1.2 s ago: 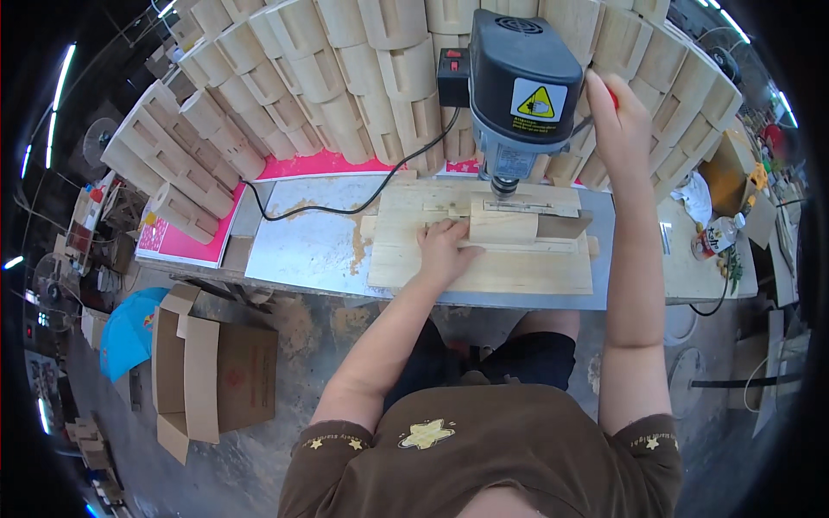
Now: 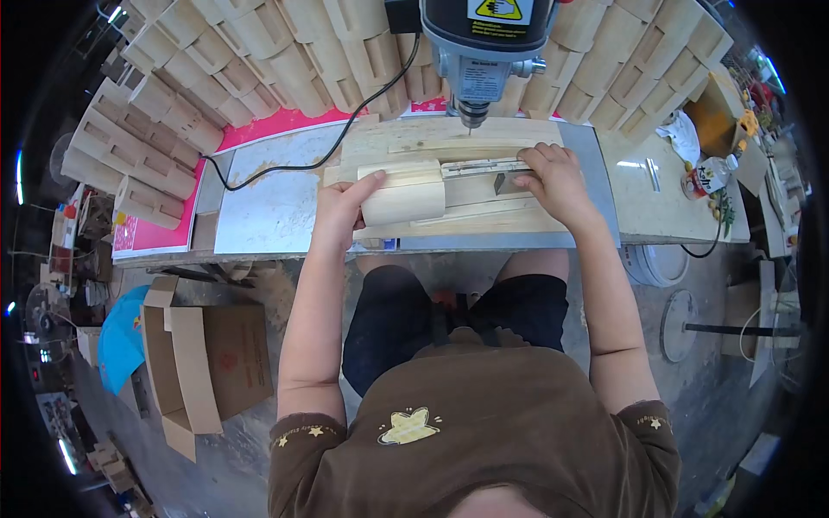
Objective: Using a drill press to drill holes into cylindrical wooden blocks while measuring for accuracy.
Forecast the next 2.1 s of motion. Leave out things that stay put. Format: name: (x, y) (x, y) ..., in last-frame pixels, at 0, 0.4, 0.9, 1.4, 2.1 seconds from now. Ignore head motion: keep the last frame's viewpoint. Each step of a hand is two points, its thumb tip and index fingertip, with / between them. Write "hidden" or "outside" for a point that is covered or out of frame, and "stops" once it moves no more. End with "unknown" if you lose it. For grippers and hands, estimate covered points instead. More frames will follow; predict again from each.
cylindrical wooden block: (403, 193) (438, 182) (462, 178) (472, 156) (452, 159)
wooden drilling guide with metal strip: (497, 172) (497, 170) (500, 166) (513, 149) (504, 151)
left hand: (377, 174)/(373, 191) (410, 161)/(407, 185) (436, 171)/(428, 183) (452, 202)/(429, 162) (427, 194)/(418, 168)
right hand: (520, 180)/(520, 158) (523, 180)/(523, 159) (518, 181)/(514, 156) (526, 166)/(531, 131) outside

